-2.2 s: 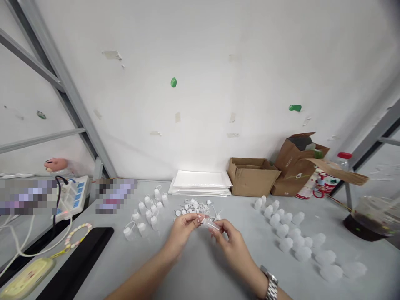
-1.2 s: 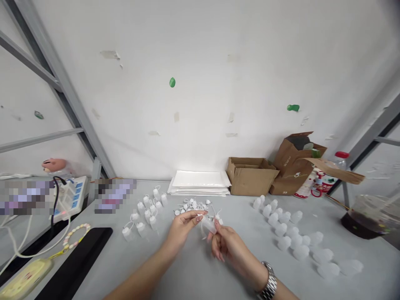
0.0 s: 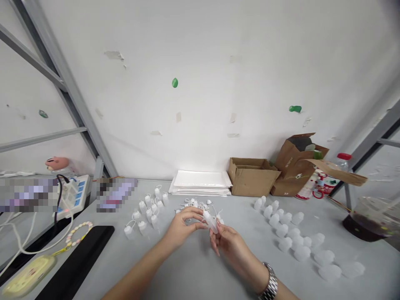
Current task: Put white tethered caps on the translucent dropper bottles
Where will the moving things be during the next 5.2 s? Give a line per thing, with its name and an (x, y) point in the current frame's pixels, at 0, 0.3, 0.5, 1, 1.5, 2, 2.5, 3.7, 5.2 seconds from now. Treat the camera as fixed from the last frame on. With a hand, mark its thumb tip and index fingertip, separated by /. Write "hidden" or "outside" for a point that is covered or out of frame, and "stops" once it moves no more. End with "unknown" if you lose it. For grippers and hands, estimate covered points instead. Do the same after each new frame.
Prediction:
translucent dropper bottle: (212, 223) (213, 220) (214, 219) (208, 225) (209, 224) (209, 225) (209, 226) (198, 203) (166, 215)
white tethered cap: (206, 215) (207, 214) (209, 213) (201, 221) (202, 220) (202, 220) (202, 221) (199, 199) (166, 210)
left hand: (205, 225)/(205, 222) (209, 225)/(208, 230) (209, 225)/(208, 230) (193, 207)/(196, 200) (195, 208)/(200, 201) (195, 209)/(200, 205) (195, 210)/(199, 207) (209, 268)/(225, 253) (194, 221)/(195, 212)
right hand: (218, 222)/(211, 237) (221, 218)/(213, 235) (220, 217)/(215, 232) (214, 226)/(214, 240) (213, 228)/(212, 238) (212, 230)/(212, 236) (212, 232)/(212, 235) (194, 205)/(199, 208) (258, 197)/(259, 202)

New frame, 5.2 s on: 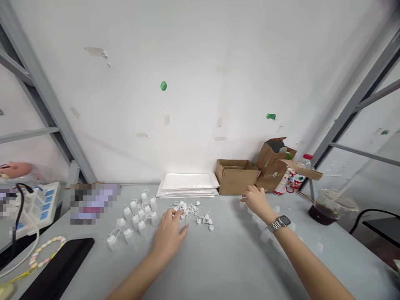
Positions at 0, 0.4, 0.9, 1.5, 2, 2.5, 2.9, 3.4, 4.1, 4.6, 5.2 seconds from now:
translucent dropper bottle: (242, 203) (206, 235) (195, 240) (189, 231) (195, 229) (198, 227) (193, 226) (195, 226) (194, 224) (196, 225) (195, 229)
white tethered cap: hidden hidden (178, 215) (182, 219) (186, 215) (191, 219) (192, 216) (191, 217) (192, 215) (194, 215) (193, 219)
left hand: (183, 223)/(184, 214) (176, 228)/(176, 222) (178, 222)/(182, 222) (188, 211)/(184, 216) (191, 216)/(185, 213) (191, 216)/(188, 213) (190, 215)/(195, 215) (191, 216)/(199, 215) (191, 220)/(199, 211) (191, 219)/(201, 214) (192, 220)/(200, 221)
right hand: (242, 195)/(244, 199) (206, 228)/(207, 232) (193, 246)/(194, 244) (187, 240)/(188, 244) (192, 233)/(197, 239) (197, 230)/(196, 229) (195, 225)/(191, 231) (193, 231)/(193, 231) (195, 228)/(195, 236) (199, 229)/(196, 236) (198, 231)/(193, 238)

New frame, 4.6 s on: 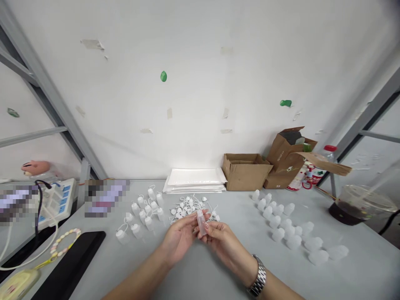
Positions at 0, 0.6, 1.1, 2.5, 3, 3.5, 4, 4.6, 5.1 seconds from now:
translucent dropper bottle: (202, 223) (200, 227) (200, 222) (195, 216) (196, 219) (198, 221) (199, 222) stops
white tethered cap: (199, 212) (199, 216) (197, 211) (201, 211) (201, 215) (202, 218) (203, 218) (203, 220) (210, 224)
left hand: (197, 217)/(207, 211) (197, 217)/(206, 218) (199, 215)/(203, 209) (199, 220)/(196, 211) (199, 222)/(200, 212) (198, 224)/(202, 214) (197, 225)/(203, 213) (190, 225)/(204, 212) (195, 224)/(200, 211)
right hand: (205, 228)/(202, 234) (204, 230)/(198, 237) (205, 219)/(197, 234) (204, 208)/(204, 206) (204, 213)/(203, 213) (206, 219)/(202, 220) (204, 217)/(207, 231) (202, 217)/(210, 233) (209, 214)/(206, 219)

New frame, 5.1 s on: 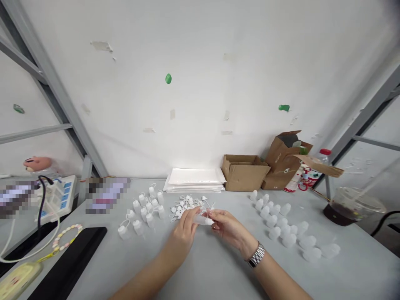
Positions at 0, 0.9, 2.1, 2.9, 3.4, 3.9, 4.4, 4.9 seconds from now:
translucent dropper bottle: (201, 220) (199, 217) (198, 215) (198, 216) (199, 217) (199, 218) (140, 250) (114, 252)
white tethered cap: (209, 221) (206, 214) (204, 212) (205, 213) (205, 214) (204, 216) (142, 243) (115, 247)
left hand: (196, 221)/(201, 209) (199, 221)/(201, 215) (195, 217)/(200, 209) (195, 218)/(200, 210) (194, 219)/(202, 212) (194, 219)/(201, 214) (143, 253)/(140, 245) (119, 256)/(111, 255)
right hand: (209, 211)/(206, 216) (218, 201)/(217, 214) (212, 205)/(217, 220) (212, 207)/(217, 220) (211, 207)/(216, 221) (209, 210)/(213, 225) (212, 209)/(209, 223) (202, 219)/(201, 233)

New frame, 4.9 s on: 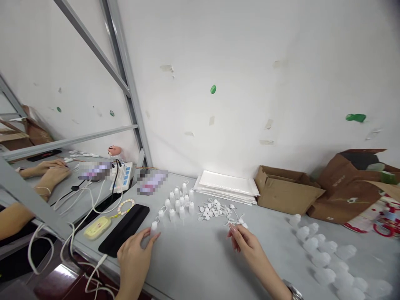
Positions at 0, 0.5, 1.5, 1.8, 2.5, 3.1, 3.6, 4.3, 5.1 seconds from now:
translucent dropper bottle: (154, 229) (158, 226) (161, 225) stops
translucent dropper bottle: (324, 277) (324, 277) (334, 279) (318, 271) (249, 230) (239, 219) (236, 221) stops
white tethered cap: hidden hidden (227, 219) (231, 221) (223, 212) (224, 211) (229, 213) (232, 213) (235, 213)
left hand: (157, 233)/(151, 230) (161, 227)/(156, 220) (228, 223)/(232, 218) (232, 228)/(234, 222) (224, 209)/(223, 211) (228, 212)/(227, 212) (230, 214)/(232, 213) (230, 214)/(236, 213) (230, 214)/(238, 215)
right hand: (230, 226)/(228, 239) (225, 232)/(225, 248) (332, 273)/(343, 280) (318, 265)/(317, 270) (251, 227)/(251, 238) (240, 219)/(235, 220) (235, 224)/(234, 226) (235, 226)/(229, 225) (241, 228)/(237, 233)

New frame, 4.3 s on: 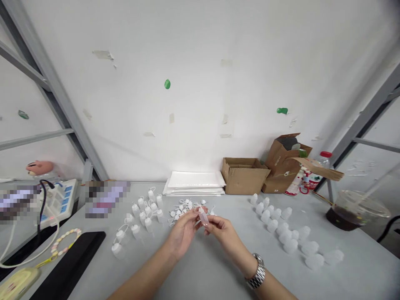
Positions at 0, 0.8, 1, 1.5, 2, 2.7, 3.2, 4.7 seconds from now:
left hand: (199, 212)/(204, 209) (199, 212)/(207, 211) (199, 212)/(205, 212) (200, 214)/(205, 218) (204, 217)/(206, 210) (202, 215)/(208, 206) (201, 216)/(208, 208) (207, 217)/(211, 213)
right hand: (203, 223)/(199, 223) (209, 223)/(206, 230) (207, 226)/(202, 226) (208, 231)/(200, 228) (208, 221)/(203, 222) (208, 224)/(209, 225) (201, 225)/(208, 227) (224, 205)/(219, 200)

